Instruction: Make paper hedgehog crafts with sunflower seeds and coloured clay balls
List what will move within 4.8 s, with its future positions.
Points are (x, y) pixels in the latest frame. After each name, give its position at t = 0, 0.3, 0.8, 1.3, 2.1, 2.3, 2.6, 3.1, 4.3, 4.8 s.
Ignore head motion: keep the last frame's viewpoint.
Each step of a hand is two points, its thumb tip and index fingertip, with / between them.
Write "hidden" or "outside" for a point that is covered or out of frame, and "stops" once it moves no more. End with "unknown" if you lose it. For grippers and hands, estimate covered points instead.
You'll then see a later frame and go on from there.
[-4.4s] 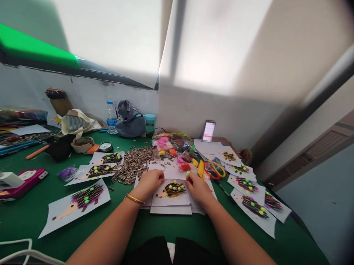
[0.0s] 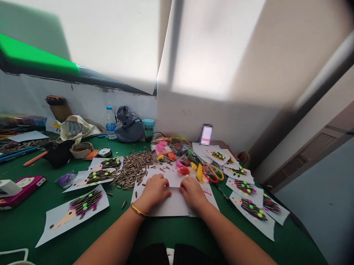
small white paper sheet: (169, 201) (175, 192) (177, 197) (173, 198) stops
black marker pen: (223, 193) (223, 193) hidden hidden (188, 187) (186, 189) (183, 195) (180, 198) (180, 197) (182, 194)
left hand: (170, 193)/(169, 187) (167, 179)/(166, 181) (163, 189)/(164, 185) (171, 206)/(176, 193) (168, 203)/(170, 186) (166, 201)/(170, 180) (161, 195)/(169, 178) stops
right hand: (182, 187)/(181, 188) (190, 178)/(188, 178) (208, 180)/(208, 182) (217, 198)/(211, 193) (182, 184)/(181, 186) (180, 186)/(175, 186) (175, 194)/(173, 194) (172, 198)/(170, 200) (173, 197)/(171, 199) (176, 193)/(174, 194)

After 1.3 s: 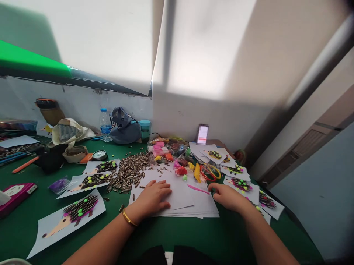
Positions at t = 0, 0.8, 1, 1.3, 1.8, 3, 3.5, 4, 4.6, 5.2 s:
black marker pen: hidden (185, 188) (184, 189) (181, 196) (178, 199) (178, 198) (180, 195) (180, 195) (178, 199) (178, 199)
left hand: (169, 207)/(174, 194) (166, 205)/(168, 188) (164, 203)/(168, 181) (159, 197)/(166, 179) stops
right hand: (215, 197)/(208, 192) (180, 185)/(179, 187) (178, 187)/(173, 187) (173, 195)/(170, 195) (171, 199)/(168, 201) (171, 198)/(169, 200) (174, 194)/(172, 196) (173, 195)/(172, 197) (170, 199)/(168, 201) (171, 199)/(169, 201)

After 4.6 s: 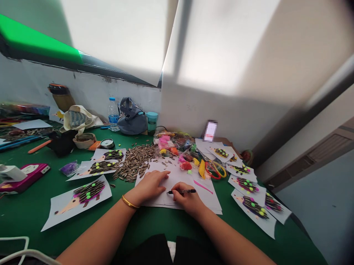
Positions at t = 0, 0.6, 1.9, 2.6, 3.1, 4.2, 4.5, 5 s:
black marker pen: (182, 191) (182, 191) (188, 189) (187, 186) (186, 186) (188, 185) (188, 186) (190, 186)
right hand: (174, 191)/(171, 193) (175, 191)/(173, 193) (182, 188)/(180, 191) (180, 184)/(178, 186) (178, 184)/(176, 186) (181, 183)/(179, 186) (182, 185)/(180, 188) (184, 185)/(182, 188)

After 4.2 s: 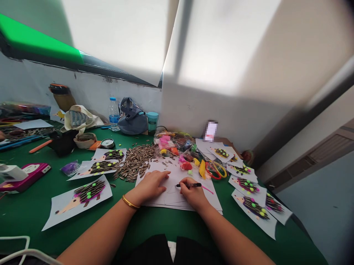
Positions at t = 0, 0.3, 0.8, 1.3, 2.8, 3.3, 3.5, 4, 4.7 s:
black marker pen: (188, 185) (189, 186) (191, 186) (187, 186) (202, 184) (194, 188) (192, 189) (195, 188) (202, 183)
right hand: (181, 183)/(180, 186) (182, 185)/(180, 188) (185, 185)/(182, 188) (179, 185)/(176, 186) (195, 183)/(193, 186) (185, 186)/(183, 190) (184, 188)/(182, 191) (187, 186)/(185, 190) (197, 181)/(195, 185)

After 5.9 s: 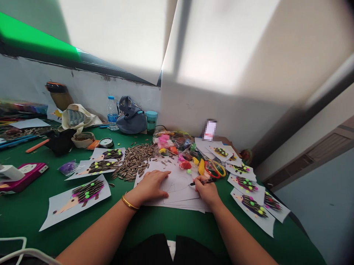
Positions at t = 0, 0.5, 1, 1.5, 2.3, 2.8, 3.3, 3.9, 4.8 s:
black marker pen: (201, 183) (196, 189) stops
right hand: (197, 180)/(194, 184) (188, 186)/(186, 190) (187, 186)/(185, 190) (188, 187)/(185, 191) (188, 187)/(186, 191) (188, 188)/(186, 192) (188, 187)/(186, 191) stops

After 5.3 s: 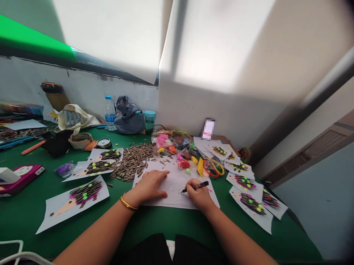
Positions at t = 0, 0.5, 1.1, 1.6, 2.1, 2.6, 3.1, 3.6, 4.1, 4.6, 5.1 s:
right hand: (188, 186)/(186, 190) (191, 184)/(188, 188) (191, 183)/(189, 187) (192, 182)/(190, 186) (192, 183)/(189, 188) (192, 185)/(189, 188) (192, 184)/(190, 188) (193, 184)/(191, 188) (193, 183)/(190, 186) (193, 184)/(191, 187) (191, 180)/(189, 178)

